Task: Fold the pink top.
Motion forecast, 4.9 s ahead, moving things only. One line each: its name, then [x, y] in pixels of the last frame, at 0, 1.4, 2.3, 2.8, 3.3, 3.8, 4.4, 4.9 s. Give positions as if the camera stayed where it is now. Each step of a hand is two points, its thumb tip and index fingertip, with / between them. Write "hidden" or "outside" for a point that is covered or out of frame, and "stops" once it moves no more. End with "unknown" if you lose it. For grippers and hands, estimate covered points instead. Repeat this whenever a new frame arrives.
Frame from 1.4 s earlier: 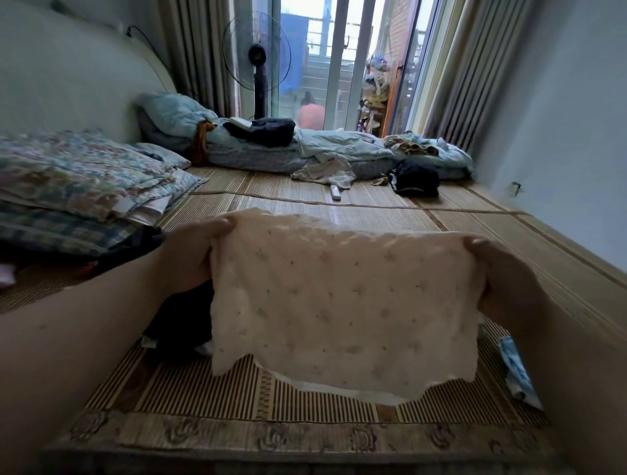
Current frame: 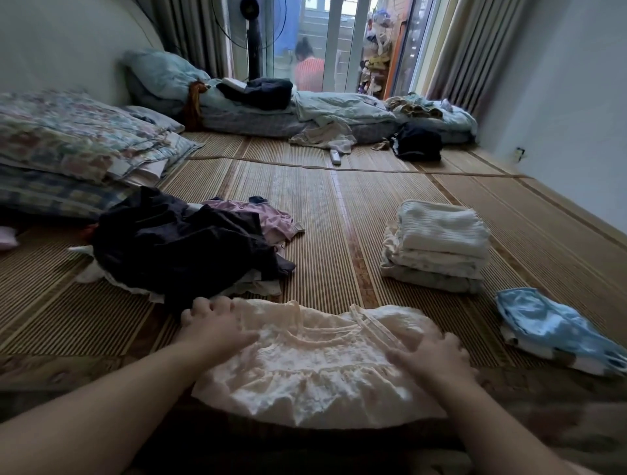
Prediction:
pale pink top: [321, 364] [305, 316] [303, 340] [306, 344] [304, 319] [310, 329] [299, 327] [434, 218]
left hand: [261, 330]/[234, 303] [272, 295]/[262, 297] [256, 410]/[284, 347] [263, 384]/[281, 369] [261, 291]/[253, 289] [296, 322]/[292, 299] [284, 314]/[276, 314] [415, 198]/[404, 193]
right hand: [385, 349]/[428, 321] [239, 349]/[242, 330] [356, 362]/[339, 355] [341, 379]/[330, 369] [343, 278]/[344, 298] [318, 303]/[328, 289] [321, 319]/[333, 307] [473, 200]/[479, 203]

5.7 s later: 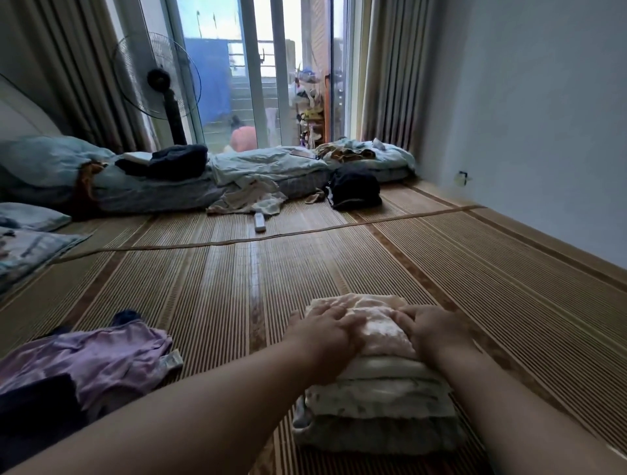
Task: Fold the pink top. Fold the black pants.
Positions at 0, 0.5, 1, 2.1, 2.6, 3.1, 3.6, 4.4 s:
black pants: [37, 419] [37, 419] [37, 419] [273, 235] outside outside [170, 371] [230, 334]
left hand: [365, 332]/[366, 307] [349, 349]/[346, 294] outside unknown
right hand: [389, 309]/[389, 320] [378, 287]/[395, 272] outside unknown

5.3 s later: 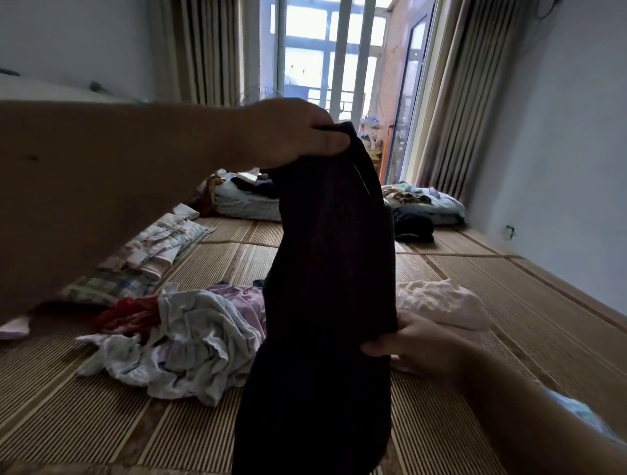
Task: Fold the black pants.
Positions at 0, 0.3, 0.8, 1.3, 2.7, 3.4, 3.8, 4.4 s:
black pants: [323, 313] [318, 379] [314, 436] [304, 441] [272, 430] [274, 430] [302, 431] [279, 394]

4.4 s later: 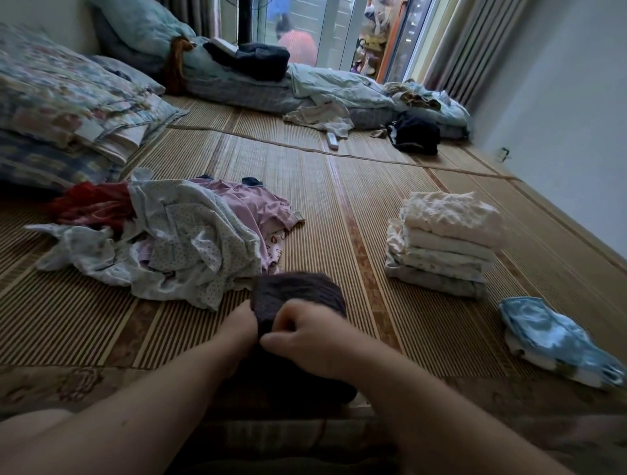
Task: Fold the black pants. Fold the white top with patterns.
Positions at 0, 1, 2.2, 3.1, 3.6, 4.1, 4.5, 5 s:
black pants: [299, 304] [347, 321] [447, 194] [444, 238] [448, 221] stops
white dotted top: [194, 240] [194, 240] [194, 240] [194, 240] [194, 240] [210, 241] [263, 122] [314, 184]
left hand: [273, 309]/[275, 309] [296, 233]/[322, 254] [451, 171]/[449, 182] [454, 222]/[446, 199] [299, 212]/[294, 181] [198, 233]/[179, 200] unknown
right hand: [262, 338]/[272, 333] [399, 319]/[386, 301] [499, 185]/[495, 190] [457, 220]/[460, 202] [306, 213]/[301, 185] [230, 191]/[227, 201] [283, 4]/[266, 11] [429, 61]/[416, 102]

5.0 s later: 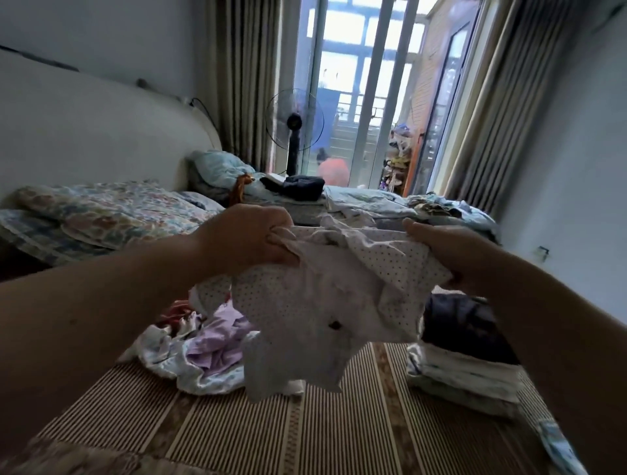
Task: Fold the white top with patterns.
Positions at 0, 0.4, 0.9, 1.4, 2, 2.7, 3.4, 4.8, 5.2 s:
white dotted top: [323, 299] [331, 303] [278, 336] [355, 310] [362, 391] [401, 361] [388, 334] [325, 438] [322, 433]
left hand: [302, 253]/[285, 234] [292, 246]/[284, 253] [338, 261]/[332, 270] [305, 398]/[289, 322] [350, 314]/[346, 331] [396, 385]/[380, 342] [332, 288]/[307, 268] [270, 368]/[264, 347] [259, 339]/[246, 351]
right hand: [390, 225]/[392, 243] [436, 271]/[430, 261] [340, 329]/[335, 319] [368, 239]/[351, 243] [378, 332]/[383, 351] [410, 225]/[418, 246] [479, 238]/[485, 252] [392, 396]/[408, 408] [412, 391]/[412, 388]

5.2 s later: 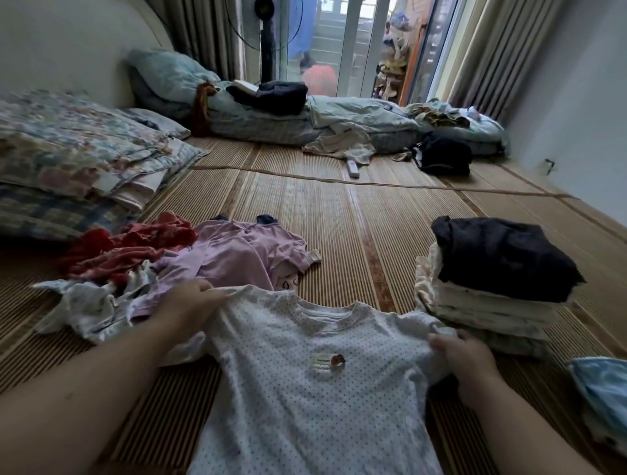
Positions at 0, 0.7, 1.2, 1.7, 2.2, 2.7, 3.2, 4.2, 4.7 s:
white dotted top: [318, 382] [322, 392] [333, 346] [336, 381] [332, 413] [347, 430] [376, 391] [455, 282] [504, 245]
left hand: [229, 294]/[213, 310] [286, 323]/[276, 324] [290, 257]/[291, 254] [248, 402]/[266, 396] outside outside/[319, 434] [346, 346]/[332, 379] [408, 239]/[409, 252] [470, 232]/[464, 235]
right hand: [427, 340]/[428, 337] [372, 337]/[383, 346] [389, 279]/[391, 272] [417, 416]/[407, 425] [405, 368]/[389, 341] outside [406, 354]/[395, 366] [497, 280]/[508, 263] [537, 241]/[540, 226]

